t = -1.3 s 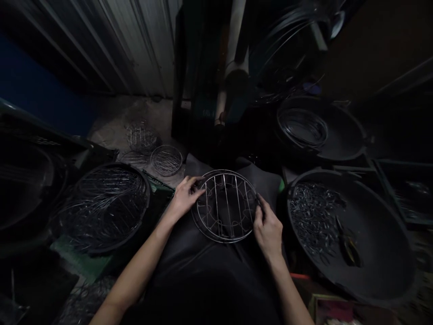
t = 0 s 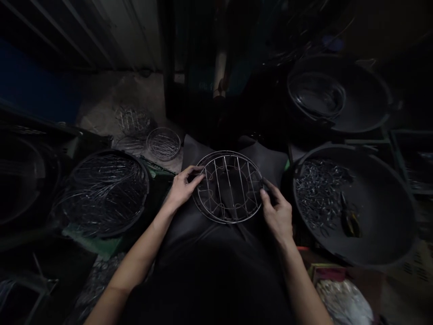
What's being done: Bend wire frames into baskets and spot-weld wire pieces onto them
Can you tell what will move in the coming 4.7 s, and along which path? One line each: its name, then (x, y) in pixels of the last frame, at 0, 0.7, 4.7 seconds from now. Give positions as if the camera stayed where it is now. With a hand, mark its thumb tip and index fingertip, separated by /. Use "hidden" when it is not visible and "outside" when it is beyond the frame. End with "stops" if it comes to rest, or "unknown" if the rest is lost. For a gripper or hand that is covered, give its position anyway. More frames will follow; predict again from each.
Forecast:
right hand: (262, 189)/(263, 179) (257, 193)/(264, 178) (285, 190)/(277, 186)

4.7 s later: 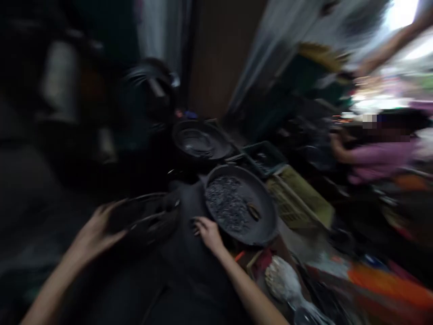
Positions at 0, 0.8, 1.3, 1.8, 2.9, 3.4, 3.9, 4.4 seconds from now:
round wire basket: hidden (142, 219) (137, 216) (143, 218) (119, 189) (115, 177) (113, 174) (112, 173)
right hand: (197, 220)/(193, 219) (179, 226)/(184, 226) (154, 218)/(156, 216) (151, 219)/(156, 220) (119, 190)/(123, 190) (114, 183)/(117, 182) (113, 180)/(116, 179) (112, 177)/(115, 177)

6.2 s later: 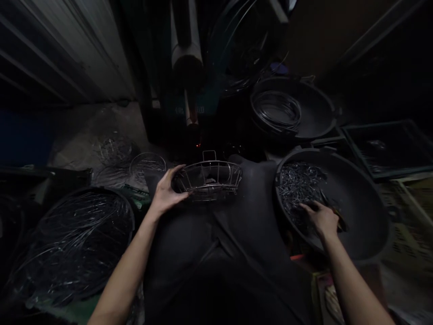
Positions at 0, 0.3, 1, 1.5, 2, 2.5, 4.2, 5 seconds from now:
round wire basket: (208, 181) (217, 180) (213, 169) (206, 154) (201, 143) (197, 133) (213, 180) (211, 183)
left hand: (191, 187)/(184, 163) (197, 187)/(200, 160) (194, 179)/(200, 154) (188, 168)/(189, 142) (184, 159)/(183, 135) (182, 149)/(180, 124) (197, 187)/(190, 167) (197, 186)/(194, 166)
right hand: (300, 201)/(306, 202) (310, 199)/(314, 200) (215, 168)/(218, 170) (208, 159)/(208, 159) (202, 150)/(202, 150) (199, 140)/(200, 140) (303, 195)/(301, 194) (228, 174)/(228, 178)

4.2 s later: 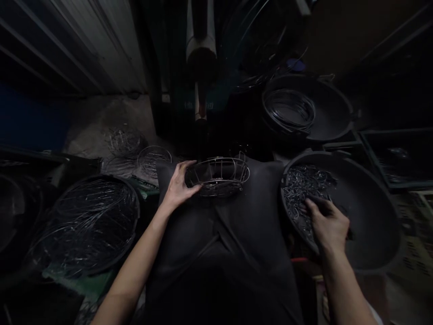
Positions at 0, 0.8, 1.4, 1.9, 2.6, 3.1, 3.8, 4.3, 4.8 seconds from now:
round wire basket: (218, 177) (215, 180) (216, 180) (216, 180) (215, 180) (230, 183) (216, 195) stops
yellow-handled pliers: (338, 220) (338, 220) (338, 220) (338, 220) (338, 220) (346, 219) (267, 233) (254, 231) (259, 229)
left hand: (201, 182)/(195, 162) (202, 181)/(200, 161) (202, 182)/(201, 162) (201, 186)/(199, 161) (209, 184)/(208, 160) (216, 187)/(219, 162) (212, 208)/(220, 191) (211, 207)/(220, 191) (212, 205)/(220, 187)
right hand: (308, 199)/(307, 198) (233, 172)/(232, 176) (231, 174)/(233, 178) (283, 191)/(280, 187) (294, 198)/(291, 198) (336, 227)/(355, 219) (262, 257)/(260, 247) (249, 248)/(243, 238) (256, 247)/(248, 239)

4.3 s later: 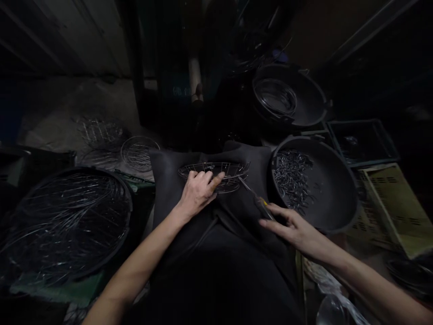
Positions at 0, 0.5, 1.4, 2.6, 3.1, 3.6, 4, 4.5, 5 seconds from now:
round wire basket: (214, 177) (217, 175) (217, 175) (217, 172) (219, 166) (217, 166) (217, 164) (221, 167) (227, 186)
yellow-handled pliers: (261, 204) (265, 202) (266, 201) (274, 205) (306, 134) (322, 171) (335, 202) stops
left hand: (213, 190)/(222, 173) (215, 188)/(223, 168) (212, 188)/(223, 171) (212, 185)/(221, 166) (203, 177)/(202, 153) (199, 170)/(189, 150) (197, 168)/(184, 148) (199, 165)/(189, 147) (201, 159)/(193, 146)
right hand: (259, 219)/(248, 213) (264, 217)/(253, 214) (262, 219)/(255, 212) (281, 224)/(273, 220) (289, 146)/(292, 144) unknown

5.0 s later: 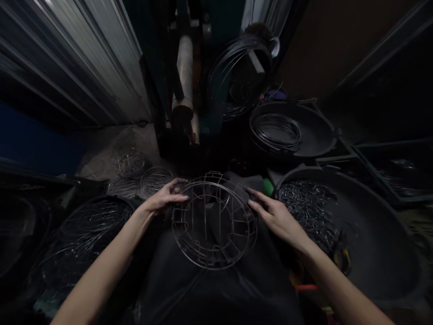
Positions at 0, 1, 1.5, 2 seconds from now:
left hand: (189, 196)/(189, 182) (178, 204)/(180, 202) (183, 202)/(186, 198) (181, 206)/(184, 196)
right hand: (248, 200)/(242, 188) (249, 212)/(250, 211) (248, 207)/(250, 207) (246, 207)/(245, 206)

